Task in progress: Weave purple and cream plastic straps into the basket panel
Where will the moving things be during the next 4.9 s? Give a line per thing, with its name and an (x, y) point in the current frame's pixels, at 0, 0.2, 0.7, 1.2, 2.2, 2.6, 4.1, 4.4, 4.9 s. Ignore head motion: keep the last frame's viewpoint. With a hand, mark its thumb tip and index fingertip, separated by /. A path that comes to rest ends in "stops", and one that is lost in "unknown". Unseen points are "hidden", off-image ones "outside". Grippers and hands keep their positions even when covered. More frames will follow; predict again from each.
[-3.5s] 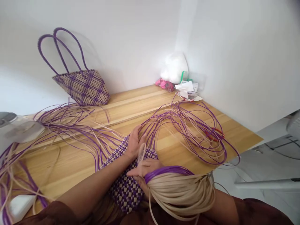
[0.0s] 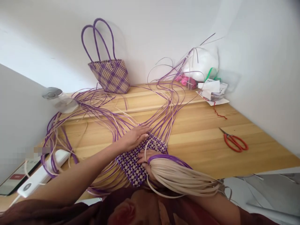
purple and cream woven basket panel: (138, 160) (138, 159) (134, 147) (134, 146) (134, 146) (133, 149) (128, 139) stops
bundle of purple and cream straps: hidden hidden hidden (185, 162) outside outside outside outside outside
left hand: (148, 135)/(152, 129) (146, 147)/(147, 131) (141, 140)/(142, 127) (143, 159)/(140, 134) (139, 148)/(138, 142) (145, 167)/(145, 149) (162, 163)/(162, 156) (212, 200)/(211, 195) outside

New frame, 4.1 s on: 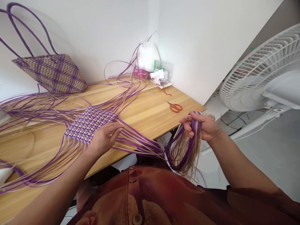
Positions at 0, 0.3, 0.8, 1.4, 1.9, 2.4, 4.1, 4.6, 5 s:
bundle of purple and cream straps: (188, 142) (193, 137) (190, 133) (184, 135) (180, 131) (177, 133) (168, 134) (161, 128) (160, 127)
left hand: (123, 130)/(124, 128) (153, 134)/(156, 134) (184, 130)/(190, 127) (180, 128)/(180, 126) (183, 136)/(175, 131) (175, 134)/(172, 134) (165, 140)/(165, 136) (165, 138)/(162, 137) (162, 136)/(156, 138)
right hand: (188, 112)/(181, 120) (196, 105)/(187, 117) (196, 96)/(182, 105) (191, 98)/(179, 105) (185, 101)/(174, 106) (181, 105)/(172, 112) unknown

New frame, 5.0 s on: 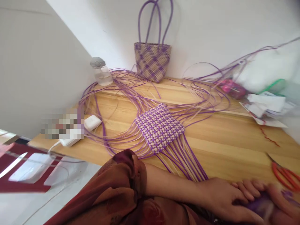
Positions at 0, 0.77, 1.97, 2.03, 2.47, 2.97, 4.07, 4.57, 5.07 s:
bundle of purple and cream straps: (262, 206) outside hidden hidden hidden hidden hidden outside hidden
left hand: outside/(239, 212) outside outside outside outside unknown

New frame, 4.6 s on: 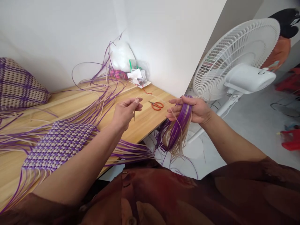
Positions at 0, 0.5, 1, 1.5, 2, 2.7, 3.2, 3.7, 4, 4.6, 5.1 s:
bundle of purple and cream straps: (177, 127) (177, 129) (171, 134) (168, 133) (183, 113) (189, 106) (195, 102) (193, 113) (191, 114) (188, 120) (185, 123)
single purple plastic strap: hidden hidden hidden hidden hidden (158, 125) (151, 117) (152, 122) (141, 110) (128, 103) (140, 129)
left hand: (141, 99)/(142, 100) (153, 105)/(154, 95) (172, 123)/(178, 113) (164, 119)/(163, 110) (158, 128)/(160, 130) (158, 130)/(160, 127) (149, 120)/(148, 120) (151, 124)/(147, 128) (134, 112)/(134, 117) (116, 105)/(113, 109) (135, 128)/(135, 127)
right hand: (179, 99)/(169, 103) (174, 117)/(171, 126) (167, 128)/(175, 138) (162, 120)/(165, 122) (191, 77)/(185, 91) (208, 63)/(204, 75) (213, 66)/(210, 75) (213, 72)/(213, 79) (205, 81)/(212, 85) (199, 89)/(204, 93) (197, 93)/(197, 96)

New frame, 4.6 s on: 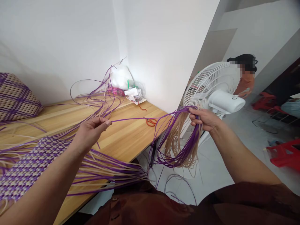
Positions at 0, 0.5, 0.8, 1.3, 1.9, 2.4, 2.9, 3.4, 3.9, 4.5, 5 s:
bundle of purple and cream straps: (180, 137) (177, 140) (176, 137) (173, 141) (171, 144) (176, 139) (179, 136) (176, 139) (173, 143) (169, 143) (166, 147)
single purple plastic strap: (124, 120) (134, 145) (141, 155) (151, 144) (156, 116) (134, 115) (134, 110) (141, 121) (142, 129) (143, 140) (135, 147)
left hand: (112, 123)/(109, 126) (129, 145)/(130, 143) (134, 171)/(140, 163) (152, 142)/(155, 142) (154, 118)/(155, 117) (123, 100)/(120, 95) (123, 108)/(121, 104) (133, 122)/(134, 121) unknown
right hand: (187, 110)/(192, 113) (185, 113)/(186, 116) (185, 113)/(185, 112) (182, 116)/(182, 115) (180, 118)/(177, 116) (188, 112)/(185, 110) (189, 110)/(187, 108) (184, 112)/(181, 110) (177, 117)/(173, 117) (171, 123)/(167, 120) (168, 124)/(165, 123)

